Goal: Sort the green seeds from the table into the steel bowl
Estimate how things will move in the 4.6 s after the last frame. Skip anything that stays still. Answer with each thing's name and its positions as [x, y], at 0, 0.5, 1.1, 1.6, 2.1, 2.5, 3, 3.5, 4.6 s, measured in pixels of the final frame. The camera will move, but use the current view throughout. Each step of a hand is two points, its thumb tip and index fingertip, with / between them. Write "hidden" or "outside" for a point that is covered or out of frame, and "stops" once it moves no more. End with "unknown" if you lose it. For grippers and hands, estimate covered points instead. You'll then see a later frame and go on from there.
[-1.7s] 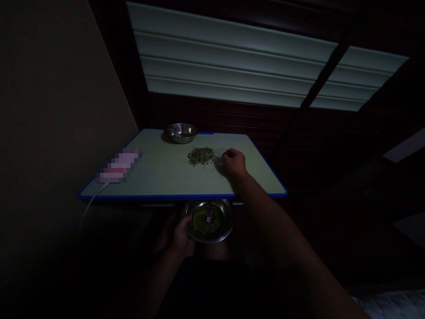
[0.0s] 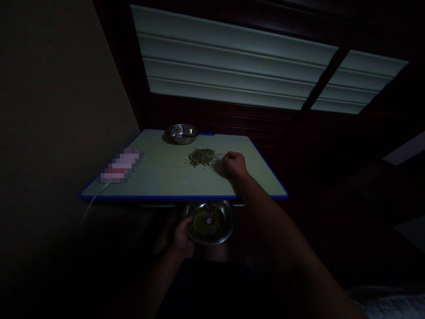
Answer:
clear plastic scraper: [218, 161] [219, 160] [220, 160] [218, 160] [217, 161] [216, 161] [213, 163] [214, 161] [207, 168]
right hand: [224, 161]/[224, 163] [225, 160]/[224, 162] [225, 160]/[224, 161] [223, 160]/[223, 162] [222, 161]/[222, 163] [221, 162]/[221, 163] [217, 164]/[219, 166] [216, 163]/[218, 165] [213, 169]/[210, 162]

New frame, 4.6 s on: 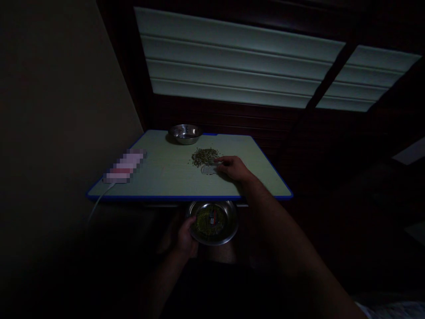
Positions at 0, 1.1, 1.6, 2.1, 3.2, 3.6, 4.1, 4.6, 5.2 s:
clear plastic scraper: [210, 168] [208, 181] [208, 185] [208, 188] [208, 184] [212, 153] [214, 145] [217, 148] [219, 153]
left hand: [196, 215]/[199, 212] [197, 216]/[199, 211] [196, 215]/[200, 210] [196, 215]/[199, 210] [197, 215]/[199, 211] [197, 215]/[199, 212] [196, 217]/[199, 214] [188, 215]/[190, 211] [193, 217]/[194, 214]
right hand: [216, 169]/[213, 162] [216, 185]/[213, 178] [215, 190]/[211, 181] [216, 192]/[211, 184] [215, 188]/[216, 183] [215, 154]/[221, 154] [218, 150]/[221, 144] [223, 152]/[223, 150] [223, 153]/[225, 154]

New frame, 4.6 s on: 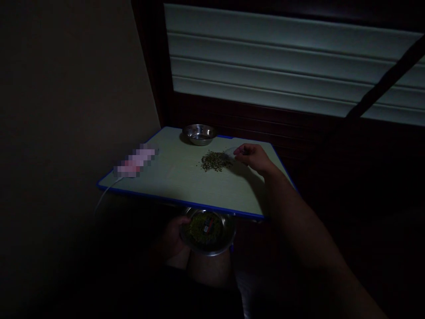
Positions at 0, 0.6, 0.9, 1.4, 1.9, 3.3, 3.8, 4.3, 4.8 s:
clear plastic scraper: [230, 153] [232, 159] [230, 161] [226, 163] stops
left hand: [190, 220]/[193, 215] [194, 222]/[196, 220] [196, 222]/[197, 221] stops
right hand: [235, 158]/[236, 156] [235, 159]/[238, 161] [232, 163]/[234, 165] [231, 164]/[232, 165] [231, 164]/[232, 165] [230, 165]/[232, 165] stops

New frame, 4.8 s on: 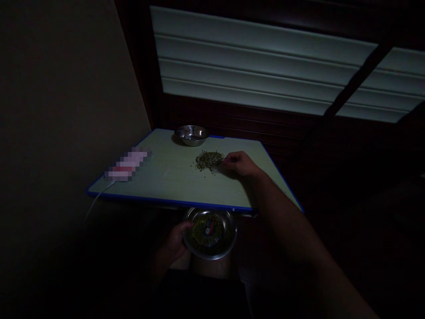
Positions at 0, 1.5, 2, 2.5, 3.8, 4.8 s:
right hand: [222, 166]/[224, 166] [227, 169]/[232, 169] [225, 170]/[229, 170] stops

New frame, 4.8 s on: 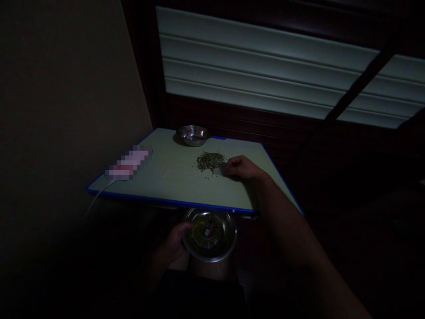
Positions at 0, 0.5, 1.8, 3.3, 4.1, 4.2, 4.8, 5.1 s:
clear plastic scraper: [221, 168] [221, 169] [214, 166] [207, 194] [205, 198] [205, 197] [264, 164] [255, 165]
left hand: [195, 224]/[197, 224] [195, 224]/[197, 224] [192, 222]/[194, 222] [190, 214]/[197, 211] [191, 215]/[199, 213] [191, 215]/[198, 212] [192, 217]/[196, 216] [191, 218]/[196, 218]
right hand: [224, 173]/[228, 171] [225, 173]/[228, 172] [218, 174]/[218, 170] [214, 198]/[210, 191] [213, 203]/[208, 196] [213, 203]/[209, 196] [269, 167]/[268, 165] unknown

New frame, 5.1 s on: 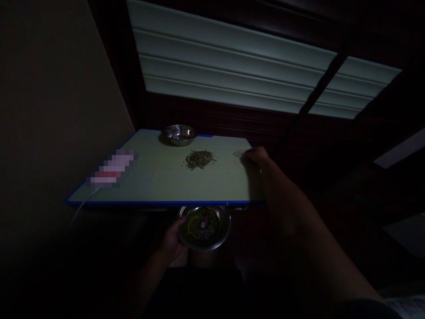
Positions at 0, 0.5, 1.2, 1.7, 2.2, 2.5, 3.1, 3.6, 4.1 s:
clear plastic scraper: [242, 160] [228, 163] [229, 166] [248, 174] [226, 175] [216, 177] [201, 178] [191, 178] [177, 171]

